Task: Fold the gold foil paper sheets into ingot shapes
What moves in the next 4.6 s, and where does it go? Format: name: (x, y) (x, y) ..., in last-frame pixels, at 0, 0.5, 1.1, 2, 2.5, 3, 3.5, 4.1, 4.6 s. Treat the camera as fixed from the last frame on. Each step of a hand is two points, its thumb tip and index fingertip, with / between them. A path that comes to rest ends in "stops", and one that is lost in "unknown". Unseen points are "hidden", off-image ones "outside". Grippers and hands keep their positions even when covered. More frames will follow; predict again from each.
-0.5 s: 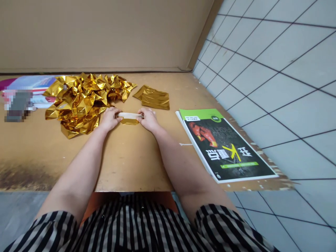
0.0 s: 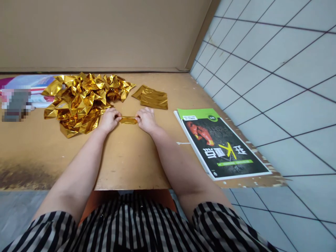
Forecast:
left hand: (120, 118)/(120, 119) (124, 122)/(126, 122) (134, 126)/(132, 119) (136, 123)/(133, 116) (136, 126)/(130, 117) (130, 126)/(127, 116) (128, 126)/(126, 116) (136, 128)/(134, 119) (125, 122)/(126, 118)
right hand: (136, 117)/(133, 119) (134, 123)/(135, 123) (134, 121)/(136, 119) (132, 123)/(133, 115) (133, 124)/(134, 115) (130, 123)/(131, 115) (130, 124)/(129, 116) (136, 123)/(135, 116) (136, 123)/(135, 117)

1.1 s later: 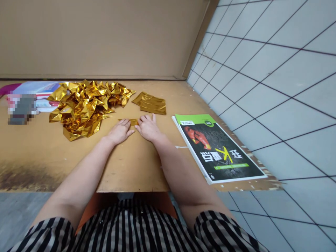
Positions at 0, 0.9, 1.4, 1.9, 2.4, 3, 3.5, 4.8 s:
left hand: (134, 130)/(131, 124) (136, 127)/(133, 121) (136, 130)/(130, 121) (130, 130)/(127, 121) (128, 130)/(126, 121) (136, 132)/(134, 123) (125, 126)/(127, 123) (139, 131)/(139, 124)
right hand: (134, 125)/(135, 123) (132, 127)/(133, 120) (133, 128)/(134, 120) (130, 127)/(131, 119) (130, 128)/(129, 120) (136, 128)/(135, 120) (136, 127)/(135, 121) (145, 124)/(140, 124)

